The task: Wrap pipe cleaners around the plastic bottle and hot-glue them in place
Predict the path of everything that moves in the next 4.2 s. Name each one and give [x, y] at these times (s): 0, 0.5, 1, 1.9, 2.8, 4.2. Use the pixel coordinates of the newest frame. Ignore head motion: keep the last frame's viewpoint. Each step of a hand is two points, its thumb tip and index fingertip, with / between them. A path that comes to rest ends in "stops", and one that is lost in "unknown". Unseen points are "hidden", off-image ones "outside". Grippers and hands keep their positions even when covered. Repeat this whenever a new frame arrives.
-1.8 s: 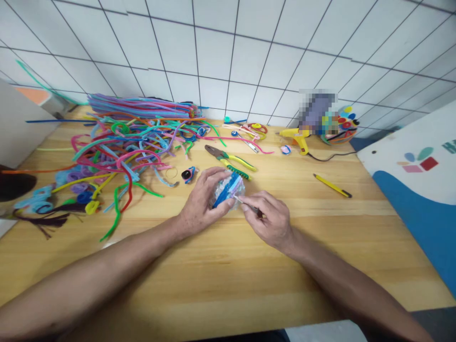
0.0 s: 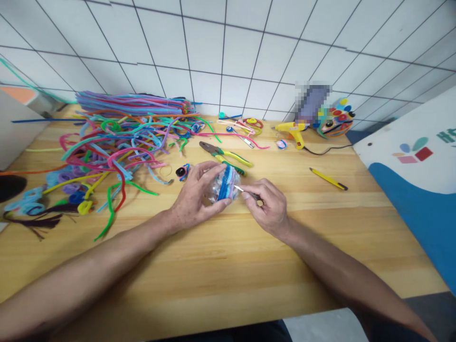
small metal scissors: [249, 194] [254, 171] [259, 184] stops
yellow hot glue gun: [294, 130] [294, 130] [291, 129] [255, 195] [238, 200] [238, 199]
left hand: [227, 199]/[228, 166] [227, 196]/[218, 167] [225, 194]/[222, 170] stops
right hand: [245, 193]/[236, 189] [256, 175]/[251, 175] [290, 140]/[297, 133] [262, 194]/[257, 185] [262, 198]/[256, 194] [260, 197]/[258, 195]

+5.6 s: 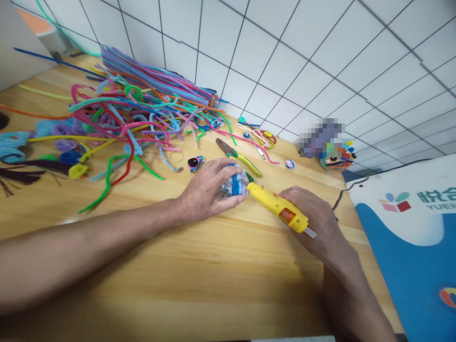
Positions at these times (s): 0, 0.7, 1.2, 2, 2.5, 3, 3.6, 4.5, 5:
yellow hot glue gun: [279, 207] [279, 208] [277, 207] [312, 194] [307, 165] [306, 156] [307, 160] stops
right hand: [278, 209]/[275, 208] [279, 208]/[277, 209] [278, 207]/[276, 209] [288, 198]/[291, 195] unknown

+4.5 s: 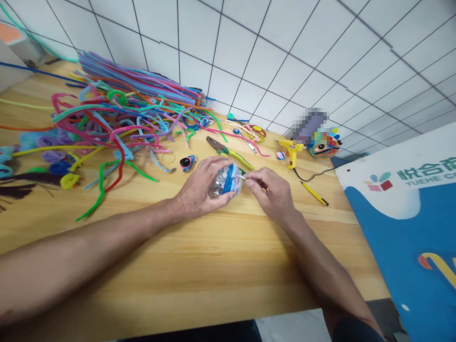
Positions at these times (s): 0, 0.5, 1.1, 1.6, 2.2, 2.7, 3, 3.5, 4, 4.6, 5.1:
small metal scissors: [251, 180] [251, 183] [251, 183] [251, 185] [253, 187] stops
right hand: [247, 180]/[242, 180] [247, 182]/[242, 183] [246, 182]/[242, 185] [247, 184]/[241, 185] [249, 185]/[244, 189] stops

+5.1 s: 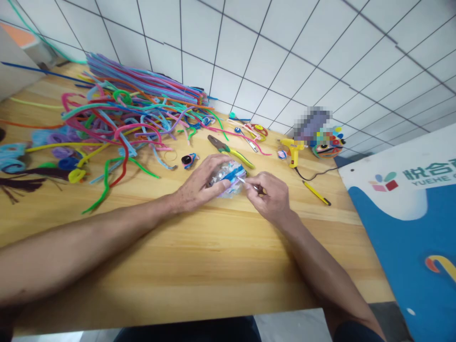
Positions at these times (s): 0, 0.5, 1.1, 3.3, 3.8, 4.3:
right hand: [249, 183]/[245, 187] [248, 185]/[243, 189] [246, 187]/[242, 191] [242, 182]/[234, 184] [241, 182]/[235, 185] [247, 185]/[242, 192]

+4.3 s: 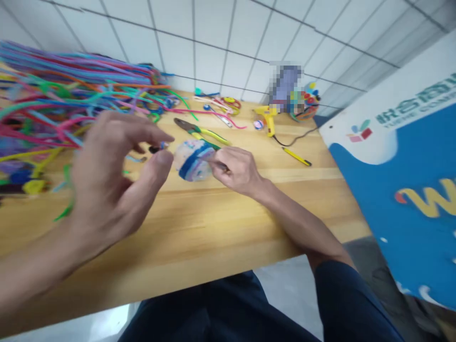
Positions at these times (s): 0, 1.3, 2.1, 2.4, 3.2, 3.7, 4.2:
left hand: [176, 159]/[174, 148] [196, 168]/[194, 139] [196, 167]/[193, 139] [190, 163]/[194, 140] [197, 167]/[194, 141] [197, 165]/[196, 140] [199, 164]/[200, 141]

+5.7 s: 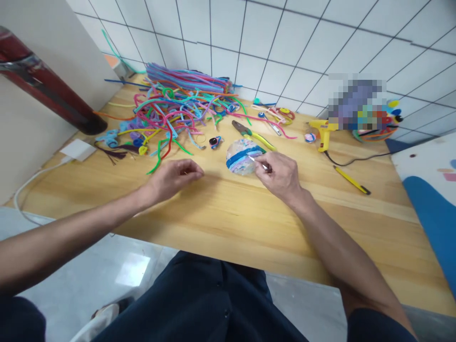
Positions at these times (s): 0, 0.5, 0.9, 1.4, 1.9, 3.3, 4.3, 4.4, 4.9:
left hand: [204, 176]/[202, 178] [212, 119]/[217, 139] [228, 125]/[221, 142] [248, 159]/[255, 137] [245, 161]/[251, 139] stops

